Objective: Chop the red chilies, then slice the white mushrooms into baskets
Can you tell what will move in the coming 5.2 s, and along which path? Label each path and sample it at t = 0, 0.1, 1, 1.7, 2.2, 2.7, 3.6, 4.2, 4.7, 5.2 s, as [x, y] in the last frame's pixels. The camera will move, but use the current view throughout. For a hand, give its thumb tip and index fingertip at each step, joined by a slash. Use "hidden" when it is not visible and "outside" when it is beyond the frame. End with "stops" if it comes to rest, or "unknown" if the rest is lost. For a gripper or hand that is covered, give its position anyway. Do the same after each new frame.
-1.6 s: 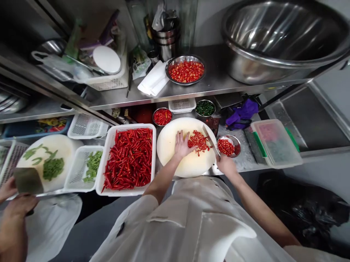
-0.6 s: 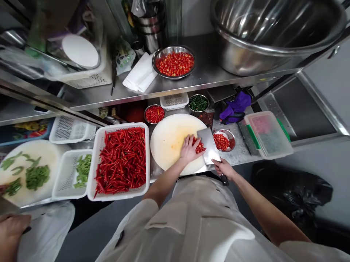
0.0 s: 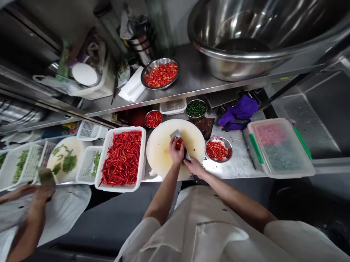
steel cleaver: [179, 142] [185, 141] [225, 133] [192, 145] [188, 145] [187, 144] [196, 150] [194, 175] [182, 168] [174, 162]
batch of chopped red chilies: [179, 143] [184, 143] [218, 150] hidden hidden hidden hidden hidden hidden hidden
handful of red chilies: hidden hidden hidden hidden hidden [116, 171] [177, 154] [176, 154] [178, 151] [177, 148]
left hand: [182, 143]/[180, 139] [187, 142]/[184, 137] [189, 148]/[191, 149] [136, 170]/[129, 163] [141, 178]/[136, 164] [120, 171]/[119, 164] [174, 158]/[174, 149] [164, 153]/[163, 148] [170, 150]/[171, 143] [166, 151]/[170, 143]
right hand: [182, 161]/[184, 164] [188, 160]/[189, 163] [231, 150]/[229, 154] [197, 158]/[198, 158] [192, 158]/[196, 158] [192, 157]/[194, 158] [203, 164]/[206, 168] [213, 169]/[210, 169] [196, 159]/[198, 161] [189, 155]/[191, 158]

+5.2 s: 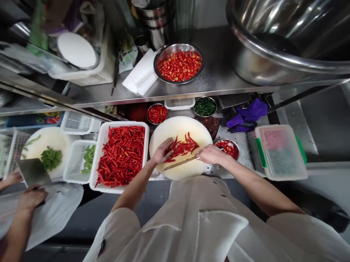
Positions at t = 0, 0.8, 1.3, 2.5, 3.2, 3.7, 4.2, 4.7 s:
steel cleaver: [180, 163] [210, 144] [207, 144] [196, 134] [194, 135] [189, 133] [187, 130] [185, 131]
handful of red chilies: [183, 148] [183, 149] [184, 147] [180, 147] [178, 148] stops
left hand: [172, 151]/[175, 142] [180, 141]/[183, 140] [191, 153]/[189, 139] [193, 151]/[194, 150] [191, 152]/[192, 152] [190, 153]/[192, 152] [189, 152]/[190, 151] [187, 152]/[188, 152]
right hand: [197, 156]/[198, 158] [216, 159]/[216, 161] [211, 161]/[210, 160] [202, 148]/[203, 150] [198, 148]/[200, 150] [195, 146]/[197, 148] [193, 147]/[195, 147] [190, 146]/[191, 147]

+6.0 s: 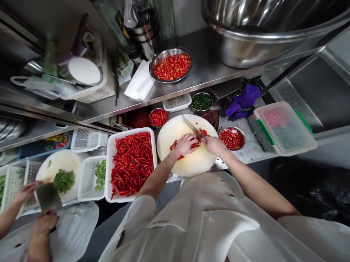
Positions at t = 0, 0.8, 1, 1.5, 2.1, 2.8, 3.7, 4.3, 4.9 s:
steel cleaver: [193, 128] [189, 130] [193, 130] [195, 134] [186, 128] stops
left hand: [197, 148]/[197, 144] [195, 148]/[195, 147] [195, 146]/[197, 142] [195, 146]/[194, 143] [193, 147]/[193, 146] [192, 147]/[193, 146] [191, 146]/[192, 144] [190, 148]/[191, 147] [183, 143]/[182, 137]
right hand: [202, 139]/[204, 140] [198, 141]/[200, 143] [201, 141]/[203, 143] [203, 145]/[205, 148] [196, 138]/[198, 140] [193, 138]/[195, 140] [194, 140]/[197, 142] [192, 140]/[195, 141] [194, 141]/[194, 143]

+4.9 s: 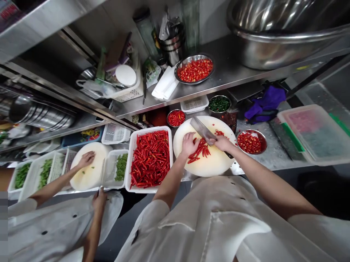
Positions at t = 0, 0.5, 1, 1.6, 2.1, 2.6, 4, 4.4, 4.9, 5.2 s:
steel cleaver: [203, 130] [211, 132] [201, 128] [204, 130] [203, 131] [203, 132] [200, 132] [203, 134] [211, 133] [211, 132]
left hand: [200, 142]/[198, 136] [211, 148]/[206, 137] [209, 148]/[209, 142] [209, 149]/[210, 147] [209, 151]/[209, 148] [207, 149]/[208, 148] [204, 151]/[206, 150] [202, 148]/[198, 141] [213, 151]/[211, 141] [215, 155]/[213, 142]
right hand: [211, 140]/[211, 143] [220, 142]/[221, 142] [213, 136]/[213, 138] [213, 141]/[216, 142] [212, 142]/[214, 143] [211, 144]/[215, 145] [207, 145]/[211, 147] [211, 144]/[212, 147] [220, 142]/[220, 143] [220, 142]/[221, 144]

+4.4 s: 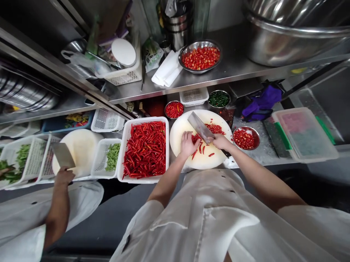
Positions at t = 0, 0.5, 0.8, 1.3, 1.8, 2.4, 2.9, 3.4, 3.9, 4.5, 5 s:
steel cleaver: [200, 127] [208, 127] [208, 126] [202, 123] [201, 125] [201, 125] [198, 126] [197, 123] [199, 124] [200, 129] [196, 125]
left hand: [199, 141]/[194, 134] [208, 145]/[207, 136] [210, 149]/[209, 137] [206, 145]/[206, 140] [205, 145]/[205, 143] [203, 143]/[204, 143] [203, 145]/[203, 143] [201, 145]/[202, 144] [207, 144]/[205, 142] [203, 141]/[204, 141] [201, 143]/[203, 142]
right hand: [208, 138]/[208, 141] [216, 137]/[216, 138] [217, 137]/[217, 139] [211, 135]/[211, 138] [208, 136]/[210, 139] [207, 135]/[209, 138] [206, 137]/[209, 139] [204, 135]/[207, 137] [207, 137]/[208, 140] [209, 138]/[211, 142] [204, 136]/[205, 139]

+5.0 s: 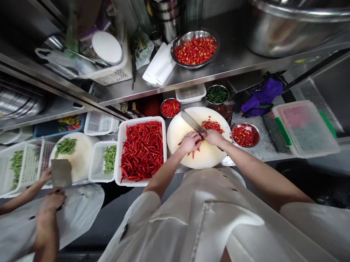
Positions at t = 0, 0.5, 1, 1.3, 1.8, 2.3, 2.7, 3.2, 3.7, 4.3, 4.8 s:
steel cleaver: [193, 123] [196, 122] [193, 126] [192, 127] [190, 129] [188, 131] [187, 129] [187, 129] [200, 128] [196, 127] [191, 125]
left hand: [199, 141]/[201, 140] [198, 140]/[198, 137] [198, 144]/[199, 143] [200, 149]/[199, 143] [197, 150]/[197, 146] [197, 151]/[197, 148] [194, 146]/[192, 141] [197, 152]/[191, 139] [201, 144]/[196, 135] [202, 143]/[202, 142] [201, 146]/[201, 144]
right hand: [202, 134]/[203, 137] [205, 133]/[206, 135] [201, 137]/[203, 139] [201, 138]/[203, 140] [199, 140]/[201, 142] [198, 144]/[200, 145] [196, 141]/[199, 144] [196, 140]/[197, 142] [212, 138]/[212, 140] [207, 137]/[208, 140] [203, 137]/[204, 139]

